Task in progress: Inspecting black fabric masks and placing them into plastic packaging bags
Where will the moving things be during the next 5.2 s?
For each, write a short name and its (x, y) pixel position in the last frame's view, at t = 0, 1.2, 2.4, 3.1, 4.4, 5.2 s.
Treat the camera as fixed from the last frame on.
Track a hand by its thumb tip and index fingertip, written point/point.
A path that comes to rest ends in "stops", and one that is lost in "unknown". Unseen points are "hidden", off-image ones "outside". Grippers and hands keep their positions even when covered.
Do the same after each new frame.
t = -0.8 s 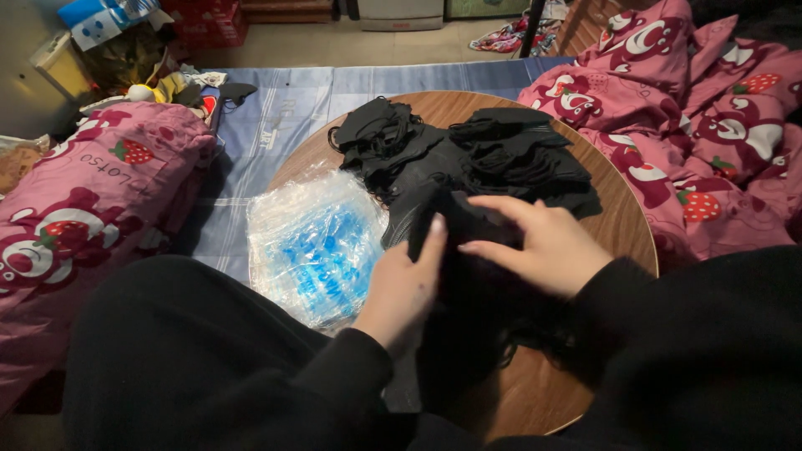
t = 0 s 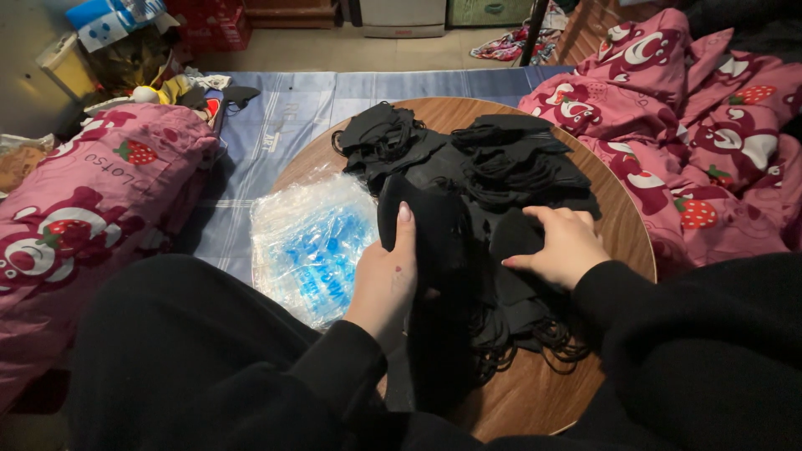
stack of black masks: (426, 236) (429, 235) (454, 248) (458, 247) stops
black fabric mask: (518, 239) (516, 239) (490, 254) hidden hidden hidden
left hand: (414, 203)/(425, 258) (424, 204)/(435, 261) (491, 222)/(490, 275) (483, 241)/(472, 273) (459, 269)/(451, 259) (458, 269)/(451, 259)
right hand: (511, 265)/(529, 213) (511, 264)/(537, 231) (481, 213)/(475, 194) (476, 215)/(475, 191) (441, 239)/(448, 204) (441, 241)/(448, 206)

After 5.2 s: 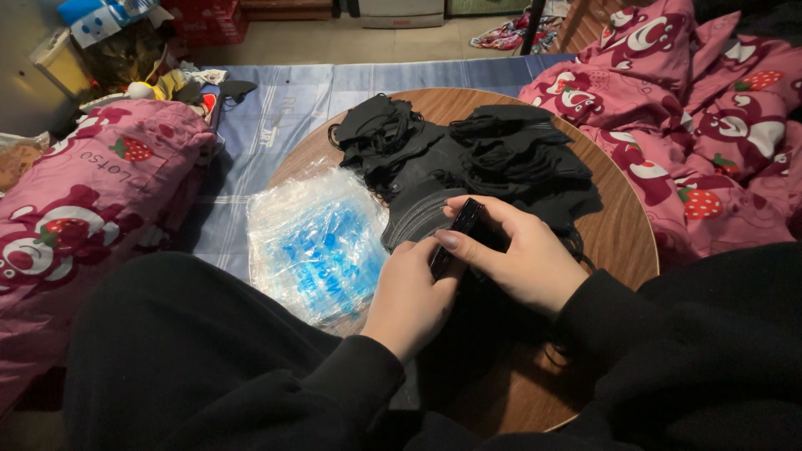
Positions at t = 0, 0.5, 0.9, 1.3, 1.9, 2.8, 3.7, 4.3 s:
stack of black masks: (459, 241) (457, 241) (449, 234) (440, 230) (434, 227) (449, 240) stops
black fabric mask: hidden hidden hidden (521, 230) (542, 211) (484, 248) hidden hidden
left hand: (455, 264)/(449, 253) (453, 270)/(450, 256) (455, 242)/(448, 264) (436, 221)/(436, 265) (429, 210)/(436, 258) (488, 218)/(490, 265) (473, 260)/(458, 280) (472, 227)/(461, 283)
right hand: (437, 236)/(445, 200) (437, 237)/(446, 202) (473, 216)/(477, 191) (515, 251)/(535, 213) (563, 174)/(575, 178) (474, 213)/(470, 187) (442, 237)/(430, 204) (474, 254)/(467, 187)

